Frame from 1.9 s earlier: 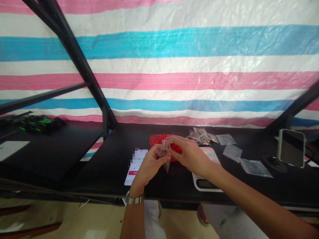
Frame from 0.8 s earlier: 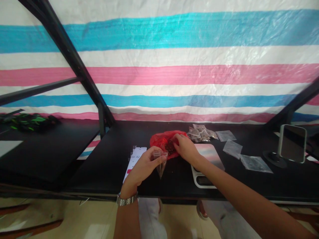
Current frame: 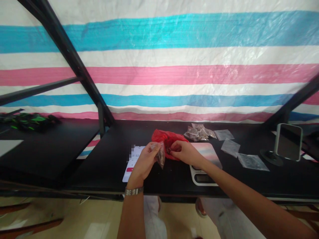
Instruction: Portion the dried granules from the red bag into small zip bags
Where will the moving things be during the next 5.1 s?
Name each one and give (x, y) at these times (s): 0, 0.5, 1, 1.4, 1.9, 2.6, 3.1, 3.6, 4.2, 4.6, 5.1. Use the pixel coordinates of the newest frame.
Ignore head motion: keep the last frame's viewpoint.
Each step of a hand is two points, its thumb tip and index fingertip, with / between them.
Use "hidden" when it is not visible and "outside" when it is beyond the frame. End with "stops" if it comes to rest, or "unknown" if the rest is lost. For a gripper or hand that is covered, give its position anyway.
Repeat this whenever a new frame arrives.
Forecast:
small clear zip bag: (160, 155) (158, 157) (163, 158) (161, 157) (159, 157) (156, 152) (155, 159) (165, 164) (157, 157) (155, 159) (160, 158)
small clear plastic scoop cup: (169, 150) (171, 143) (164, 143) (173, 137) (168, 143) (170, 141) (177, 144) (173, 153) (171, 147) (168, 151) (169, 150)
left hand: (163, 144)/(160, 147) (164, 151)/(160, 147) (170, 155)/(166, 148) (167, 156)/(164, 150) (165, 154)/(161, 150) (155, 143)/(155, 143) (157, 149)/(157, 150) (170, 153)/(168, 154) (157, 146)/(162, 147) (155, 147)/(161, 147) (162, 147)/(165, 148)
right hand: (171, 152)/(171, 152) (172, 143)/(173, 144) (168, 149)/(163, 148) (175, 143)/(170, 141) (172, 143)/(168, 141) (166, 145)/(165, 144) (180, 146)/(177, 144) (176, 154)/(174, 152) (175, 148)/(174, 148) (172, 154)/(168, 152) (164, 155)/(164, 145)

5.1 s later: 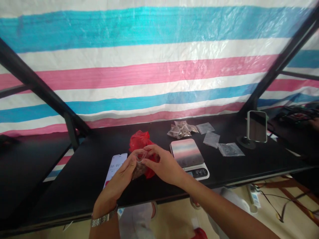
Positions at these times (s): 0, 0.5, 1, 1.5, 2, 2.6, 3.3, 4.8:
small clear zip bag: (140, 164) (148, 160) (188, 148) (187, 149) (187, 150) (187, 149) (174, 151) (155, 158)
right hand: (141, 161)/(141, 150) (152, 154)/(153, 153) (189, 140)/(190, 141) (191, 139)/(190, 135) (204, 136)/(201, 136) (194, 139)/(192, 140) (172, 137)/(172, 140) (148, 149)/(145, 146)

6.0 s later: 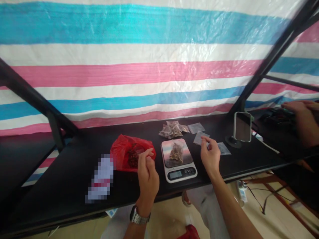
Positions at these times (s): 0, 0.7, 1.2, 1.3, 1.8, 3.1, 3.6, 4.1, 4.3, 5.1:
small clear zip bag: (176, 153) (176, 153) (176, 153) (176, 153) (166, 154) (144, 157) (143, 155) (166, 151) (171, 152) (177, 153)
right hand: (203, 139)/(200, 138) (207, 144)/(203, 143) (190, 139)/(187, 139) (185, 138)/(183, 139) (169, 141)/(169, 145) (183, 126)/(182, 127) (185, 127)/(183, 127) (173, 144)/(171, 142) (176, 142)/(176, 145) (197, 132)/(193, 134)

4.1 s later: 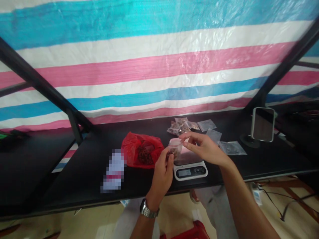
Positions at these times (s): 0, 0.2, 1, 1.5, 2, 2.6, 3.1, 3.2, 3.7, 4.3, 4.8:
small clear zip bag: (175, 148) (180, 149) (186, 151) (186, 151) (186, 151) (184, 148) (185, 139) (182, 139) (184, 140) stops
left hand: (172, 154)/(174, 151) (177, 152)/(179, 146) (159, 145)/(164, 146) (157, 146)/(163, 147) (153, 159)/(160, 158) (169, 149)/(169, 144) (183, 134)/(182, 137) (181, 134)/(180, 137) (180, 135)/(182, 138) (185, 136)/(187, 138) (186, 136)/(188, 136)
right hand: (182, 142)/(180, 140) (186, 139)/(185, 142) (208, 129)/(203, 132) (202, 130)/(197, 132) (194, 135)/(193, 139) (190, 138)/(190, 141) (190, 130)/(192, 124) (188, 131)/(190, 124) (192, 130)/(196, 126) (190, 132)/(193, 124) (189, 130)/(194, 124)

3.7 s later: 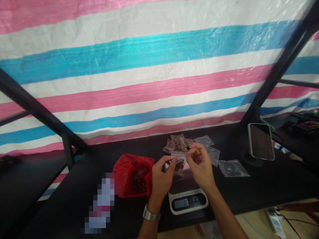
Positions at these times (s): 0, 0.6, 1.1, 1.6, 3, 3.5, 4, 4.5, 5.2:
small clear zip bag: (178, 163) (179, 164) (179, 162) (181, 163) (175, 164) (177, 164) (175, 166) (200, 141) (188, 149)
left hand: (174, 158)/(176, 160) (179, 159)/(181, 161) (179, 159)/(182, 158) (179, 159)/(181, 160) (174, 159)/(175, 160) (175, 161)/(176, 163) (172, 160)/(173, 166) (160, 160)/(166, 155) (157, 159)/(164, 157)
right hand: (185, 153)/(189, 148) (183, 155)/(186, 146) (182, 154)/(187, 145) (183, 153)/(189, 145) (178, 157)/(180, 147) (177, 161)/(177, 149) (178, 160)/(180, 151) (202, 137)/(203, 138) (196, 151)/(190, 151)

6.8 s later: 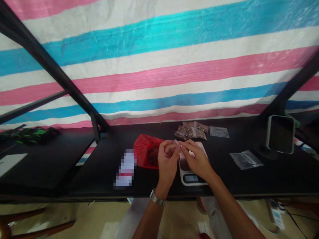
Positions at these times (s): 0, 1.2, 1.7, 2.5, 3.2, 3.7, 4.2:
small clear zip bag: (178, 147) (175, 141) (177, 143) (153, 173) (152, 170) (144, 174) (142, 169)
small clear plastic scoop cup: (155, 149) (155, 149) (155, 149) (155, 149) (155, 149) (160, 155) (162, 148)
left hand: (180, 146)/(172, 143) (180, 154)/(181, 151) (179, 153)/(179, 147) (182, 178)/(167, 151) (180, 176)/(176, 160) (157, 169)/(155, 161) (159, 164)/(157, 159)
right hand: (181, 146)/(174, 144) (181, 153)/(180, 155) (178, 151)/(178, 152) (171, 163)/(172, 163) (176, 165)/(178, 166) (162, 159)/(164, 160) (161, 149)/(162, 146)

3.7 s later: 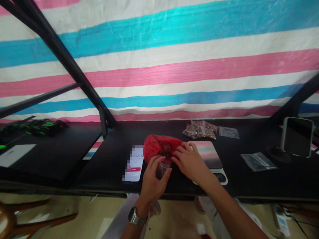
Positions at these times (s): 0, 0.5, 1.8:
small clear zip bag: (164, 168) (164, 164) (161, 160)
small clear plastic scoop cup: (168, 152) (170, 145) (170, 145)
left hand: (167, 165)/(165, 157) (170, 161)/(167, 155) (159, 148)/(162, 148)
right hand: (172, 156)/(173, 157) (170, 145)/(171, 143) (171, 144)/(170, 142)

